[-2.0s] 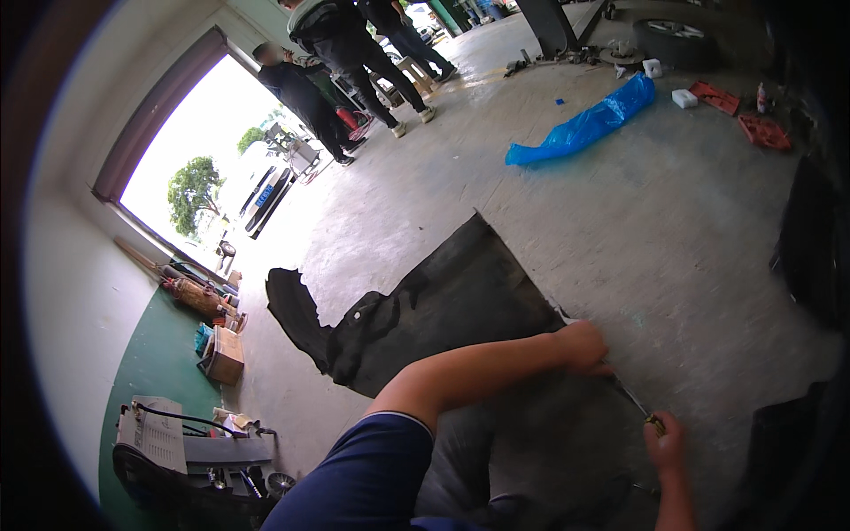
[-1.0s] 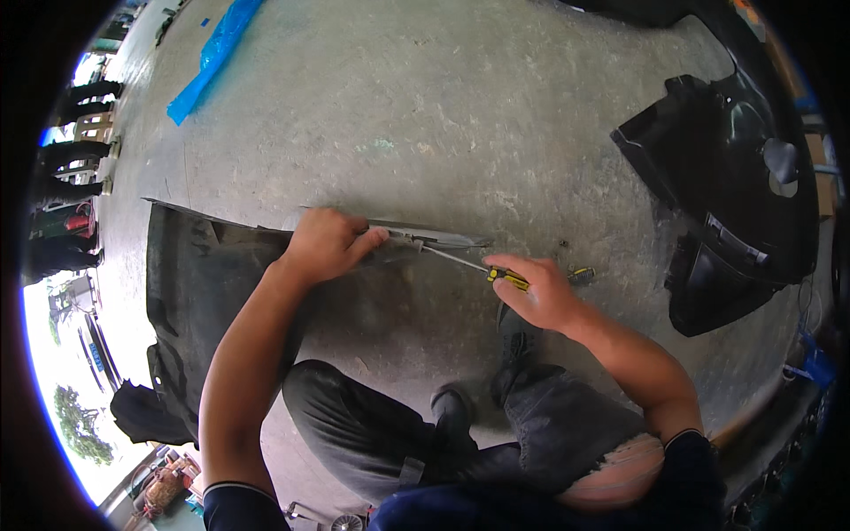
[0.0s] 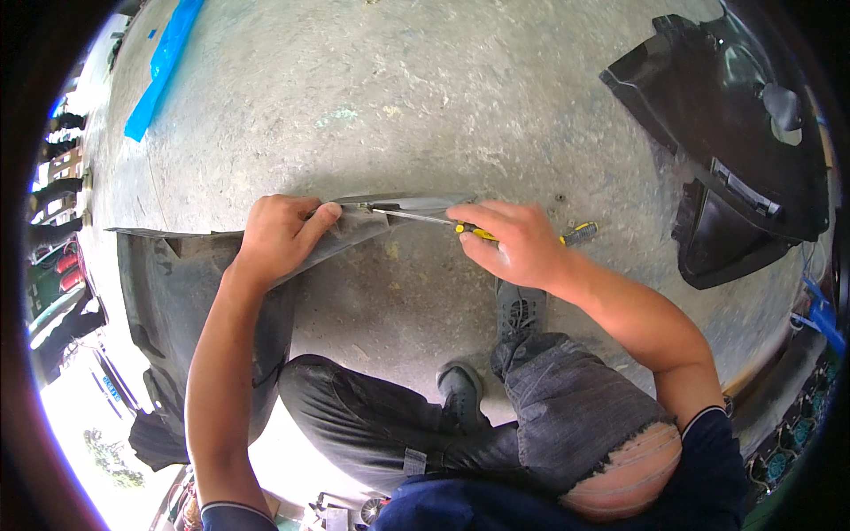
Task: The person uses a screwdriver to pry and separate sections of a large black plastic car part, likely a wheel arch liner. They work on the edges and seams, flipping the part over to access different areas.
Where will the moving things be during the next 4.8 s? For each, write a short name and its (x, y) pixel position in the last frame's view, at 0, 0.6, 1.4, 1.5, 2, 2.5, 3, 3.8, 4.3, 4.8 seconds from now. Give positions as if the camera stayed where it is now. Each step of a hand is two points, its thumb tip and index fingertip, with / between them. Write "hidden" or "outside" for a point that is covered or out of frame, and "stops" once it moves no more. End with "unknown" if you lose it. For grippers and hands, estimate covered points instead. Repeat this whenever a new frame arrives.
dusty black plastic wheel arch liner: (179, 303) (185, 294) (186, 296) (186, 297) (201, 297) (186, 320) (132, 397) (116, 466) stops
long yellow and black flathead screwdriver: (462, 227) (455, 221) (457, 207) (454, 210) (381, 188) (508, 161) (480, 206) (451, 260) (447, 246) (481, 207)
small metal clip: (364, 207) (364, 207) (389, 216) (394, 218) (249, 152) (457, 94) hidden hidden hidden hidden
left hand: (336, 207)/(316, 223) (329, 207)/(310, 221) (344, 215)/(320, 226) (346, 216)/(318, 228) (378, 251)/(342, 254) (358, 244)/(324, 247) (359, 229)/(334, 216) (399, 257)/(400, 246) (387, 256)/(391, 250) (384, 247)/(377, 233)
right hand: (468, 237)/(457, 214) (465, 235)/(451, 211) (474, 218)/(464, 205) (473, 218)/(465, 207) (424, 199)/(410, 173) (508, 174)/(498, 166) (475, 215)/(469, 212) (459, 272)/(449, 259) (460, 260)/(450, 251) (465, 227)/(462, 224)

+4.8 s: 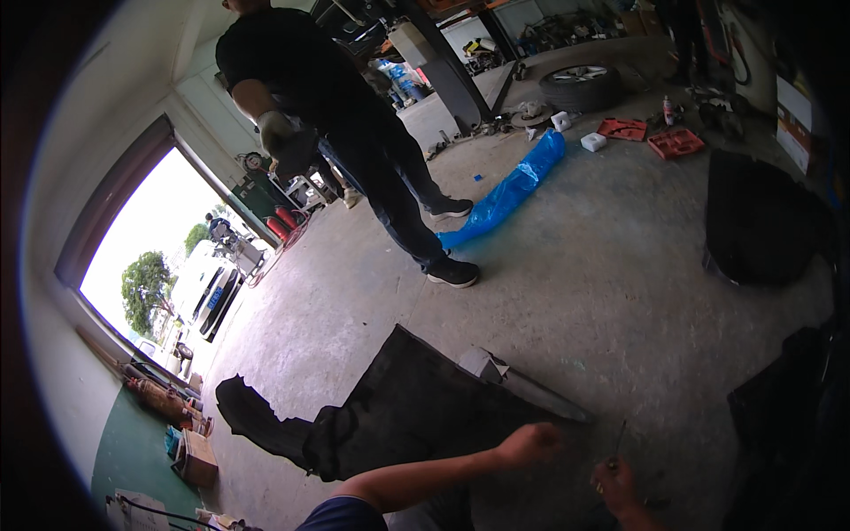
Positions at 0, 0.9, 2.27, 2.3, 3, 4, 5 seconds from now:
long yellow and black flathead screwdriver: (614, 461) (594, 471) (585, 456) (585, 457) (606, 460) (680, 392) outside
small black case with orange trim: (295, 153) (295, 153) (398, 400) (399, 403) (481, 433) (440, 514) hidden
left hand: (559, 449)/(560, 441) (384, 277)/(404, 270) (387, 414)/(372, 391) (389, 418)/(374, 395) (479, 471)/(482, 454) (468, 530)/outside unknown
right hand: (598, 467)/(597, 466) (580, 475)/(580, 481) (572, 464)/(574, 470) (571, 464)/(573, 469) (586, 466)/(586, 469) (659, 420)/(665, 422) outside

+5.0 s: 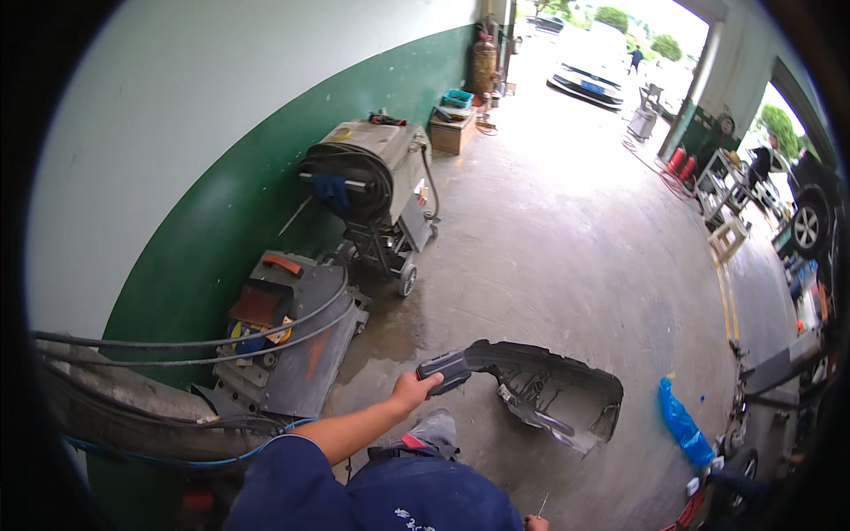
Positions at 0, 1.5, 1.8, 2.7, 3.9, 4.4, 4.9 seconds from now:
long yellow and black flathead screwdriver: (539, 514) (506, 388) (494, 408) hidden (520, 519) (523, 516) (512, 520)
small black case with orange trim: (444, 372) (339, 138) (352, 120) hidden hidden hidden hidden
left hand: (441, 373)/(438, 377) (325, 146)/(319, 151) (369, 144)/(366, 137) (402, 406)/(406, 402) (510, 428)/(520, 422) (567, 445)/(581, 439) (582, 401)/(588, 401)
right hand: (526, 510)/(524, 518) (493, 392)/(494, 398) (482, 411)/(483, 416) (420, 492)/(419, 496) (517, 513)/(516, 512) (523, 513)/(521, 515) (513, 517)/(511, 521)

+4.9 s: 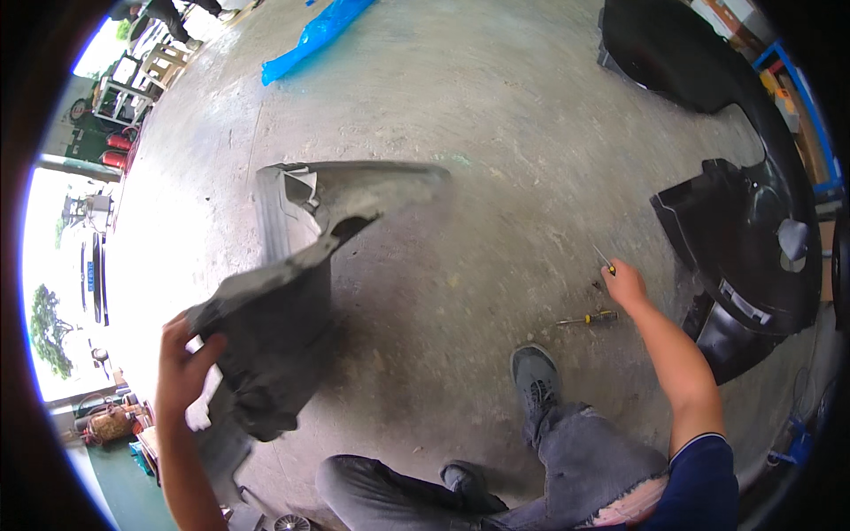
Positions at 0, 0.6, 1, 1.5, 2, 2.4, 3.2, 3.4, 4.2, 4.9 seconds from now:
dusty black plastic wheel arch liner: (286, 299) (306, 345) (315, 322) (315, 330) (282, 351) (207, 332) (216, 371) (225, 380) (230, 379) (249, 387)
long yellow and black flathead screwdriver: (610, 267) (513, 338) (487, 368) (497, 312) (444, 332) (270, 369) (251, 428) (244, 428) (237, 428) (259, 456)
left hand: (213, 341)/(208, 320) (202, 375)/(205, 350) (195, 311)/(185, 280) (149, 403)/(133, 384) (374, 528)/(352, 522) (225, 446)/(188, 423) (109, 404)/(111, 397) (121, 409)/(125, 401) (140, 412)/(138, 400) (193, 421)/(186, 421)
right hand: (603, 268)/(612, 266) (499, 349)/(501, 343) (477, 377)/(479, 367) (479, 319)/(477, 313) (414, 348)/(416, 349) (248, 390)/(257, 391) (271, 442)/(235, 413) (267, 433)/(222, 409) (278, 415)/(228, 395) (329, 436)/(256, 427)

